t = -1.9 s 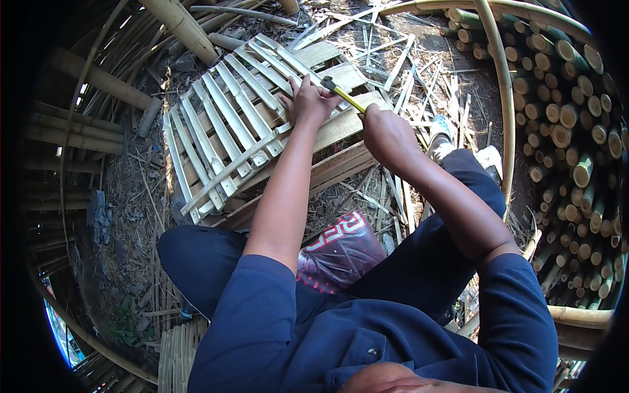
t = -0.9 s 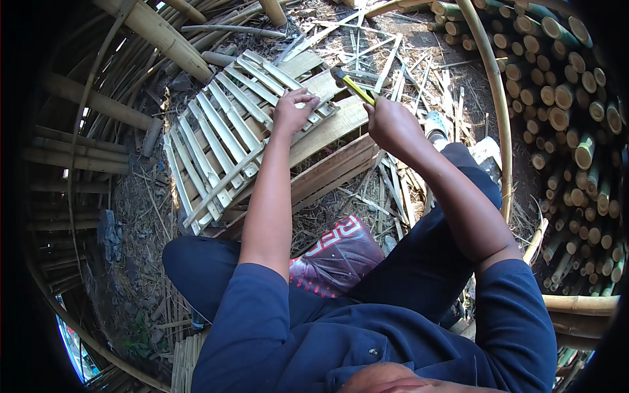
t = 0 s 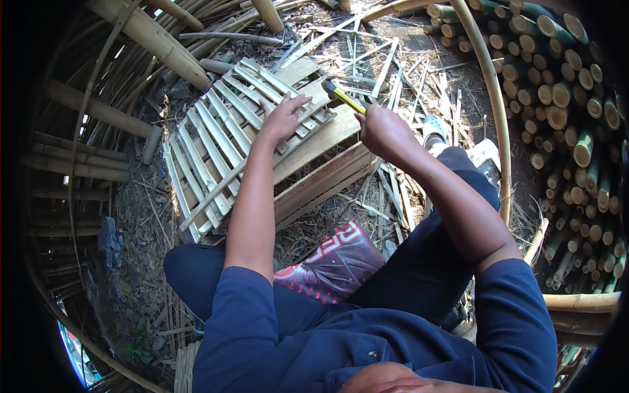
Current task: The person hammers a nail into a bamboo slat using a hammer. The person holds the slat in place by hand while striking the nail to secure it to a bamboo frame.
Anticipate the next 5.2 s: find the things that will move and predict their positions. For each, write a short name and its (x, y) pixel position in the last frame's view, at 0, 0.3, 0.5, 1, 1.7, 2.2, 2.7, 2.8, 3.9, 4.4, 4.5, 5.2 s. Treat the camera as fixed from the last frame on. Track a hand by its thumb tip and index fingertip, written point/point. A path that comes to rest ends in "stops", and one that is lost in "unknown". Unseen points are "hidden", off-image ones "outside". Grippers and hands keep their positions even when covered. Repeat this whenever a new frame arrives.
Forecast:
yellow-handled hammer: (347, 99) (344, 98) (343, 98) (325, 104) (329, 110) (336, 89) (338, 93) (337, 93) (327, 99) (322, 97) (328, 107) (322, 93)
left hand: (302, 109)/(311, 100) (301, 107)/(307, 96) (303, 106)/(308, 98) (295, 110)/(298, 93) (297, 109)/(300, 94) (308, 105)/(310, 92) (317, 112)/(317, 107) (317, 112)/(315, 107) (320, 112)/(311, 114) (321, 113)/(311, 116) (322, 112)/(312, 115) (321, 112)/(309, 111)
right hand: (358, 116)/(373, 127) (356, 115)/(370, 125) (354, 113)/(369, 123) (343, 117)/(360, 122) (346, 123)/(362, 125) (344, 103)/(359, 117) (347, 106)/(361, 120) (346, 108)/(359, 120) (339, 115)/(353, 123) stops

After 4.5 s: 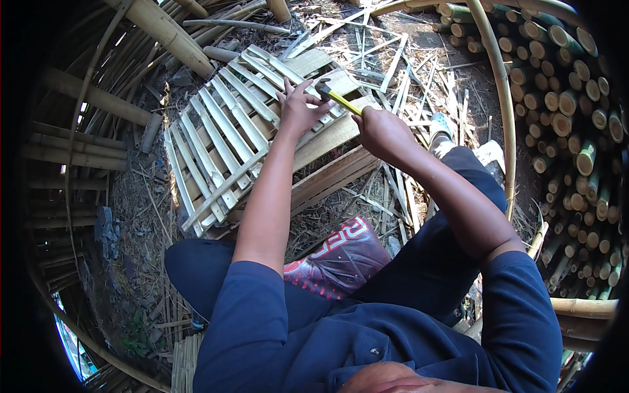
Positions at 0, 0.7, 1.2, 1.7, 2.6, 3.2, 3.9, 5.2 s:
yellow-handled hammer: (342, 101) (337, 86) (333, 89) (336, 92) (356, 91) (340, 97) (340, 100) (363, 85)
left hand: (333, 105)/(322, 108) (333, 105)/(319, 104) (332, 106)/(309, 84) (332, 106)/(310, 85) (329, 106)/(323, 102) (333, 106)/(324, 104) (334, 106)/(326, 101) (333, 104)/(329, 99)
right hand: (352, 114)/(366, 121) (352, 112)/(367, 119) (348, 113)/(362, 121) (351, 114)/(364, 120) (368, 110)/(379, 121) (353, 115)/(368, 123) (354, 119)/(367, 125) (371, 103)/(383, 113)

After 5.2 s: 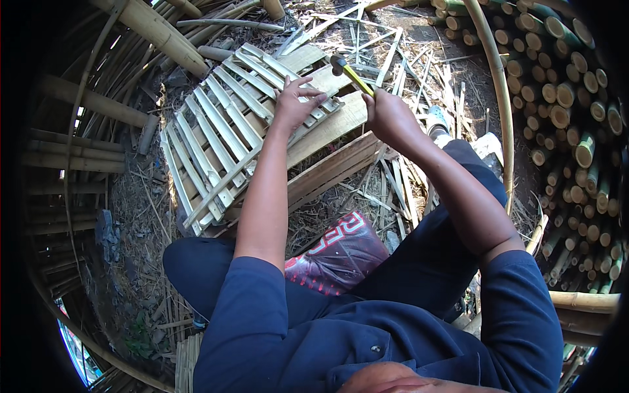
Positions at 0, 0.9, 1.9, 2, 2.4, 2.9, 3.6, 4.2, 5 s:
yellow-handled hammer: (356, 79) (337, 95) (338, 94) (337, 87) (334, 98) (359, 78) (351, 85) (350, 83) (339, 90)
left hand: (326, 98)/(322, 93) (330, 98)/(319, 100) (331, 98)/(308, 78) (331, 98)/(308, 80) (329, 98)/(309, 80) (322, 97)/(319, 91) (326, 92)/(319, 93) stops
right hand: (364, 96)/(376, 106) (347, 112)/(361, 117) (348, 112)/(362, 119) (348, 110)/(362, 117) (348, 117)/(362, 123) (366, 97)/(377, 110) (361, 103)/(374, 116) (359, 100)/(372, 112) (349, 105)/(364, 118)

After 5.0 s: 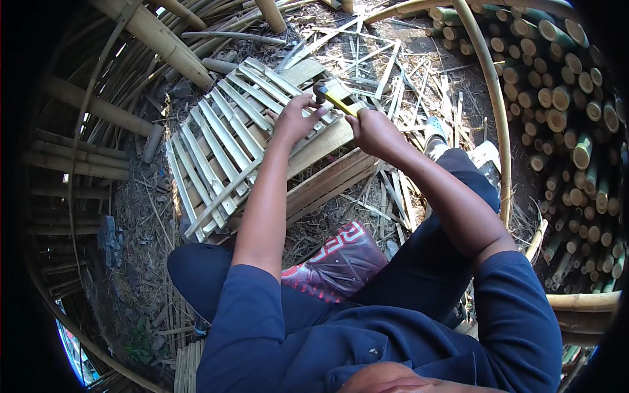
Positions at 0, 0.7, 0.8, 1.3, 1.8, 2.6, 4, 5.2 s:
yellow-handled hammer: (338, 103) (339, 103) (336, 95) (340, 99) (332, 101) (332, 108) (330, 107) (324, 106)
left hand: (328, 111)/(318, 111) (332, 111)/(302, 93) (332, 111)/(306, 100) (324, 116)/(316, 113) (322, 114)/(315, 112) (320, 114)/(314, 112) (326, 121)/(312, 105) (321, 118)/(312, 104)

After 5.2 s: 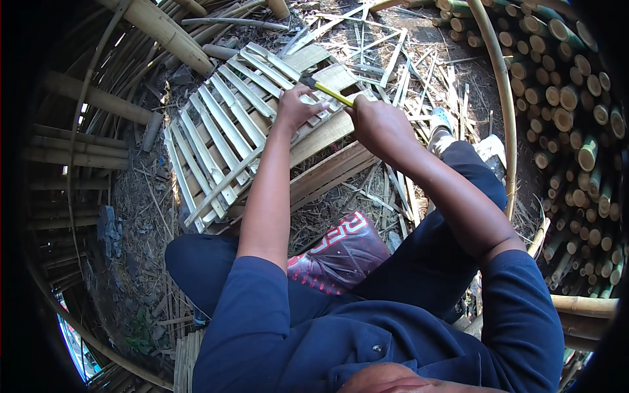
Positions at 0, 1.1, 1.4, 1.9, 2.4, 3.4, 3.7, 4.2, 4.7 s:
yellow-handled hammer: (331, 92) (344, 86) (339, 86) (338, 88) (342, 80) (354, 77) (349, 82) (343, 87) (342, 91)
left hand: (327, 104)/(318, 90) (336, 97)/(321, 104) (335, 99)/(320, 104) (335, 100)/(312, 83) (336, 99)/(322, 103) (336, 99)/(323, 101) (336, 99)/(321, 103) (337, 98)/(319, 97) (334, 99)/(318, 90)
right hand: (351, 111)/(363, 115) (354, 105)/(368, 117) (350, 106)/(364, 116) (349, 109)/(362, 119) (352, 101)/(365, 113) (363, 95)/(374, 109) (360, 100)/(372, 115) (355, 106)/(367, 118) (351, 108)/(364, 120)

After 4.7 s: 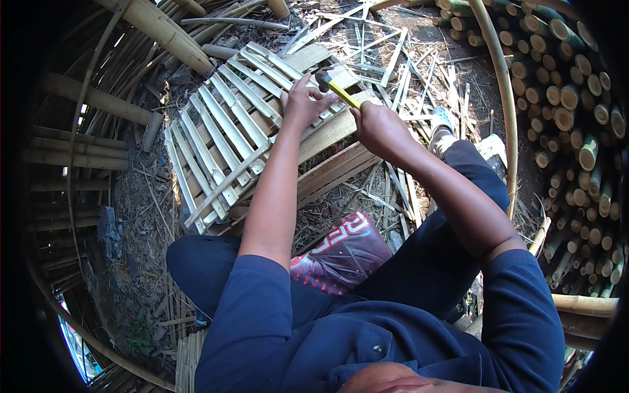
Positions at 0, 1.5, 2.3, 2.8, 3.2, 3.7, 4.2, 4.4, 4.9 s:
left hand: (334, 100)/(318, 92) (334, 101)/(319, 104) (335, 102)/(320, 103) (336, 102)/(314, 88) (335, 102)/(319, 101) (337, 100)/(321, 104) (335, 101)/(319, 105) (336, 103)/(320, 106) (336, 100)/(321, 101)

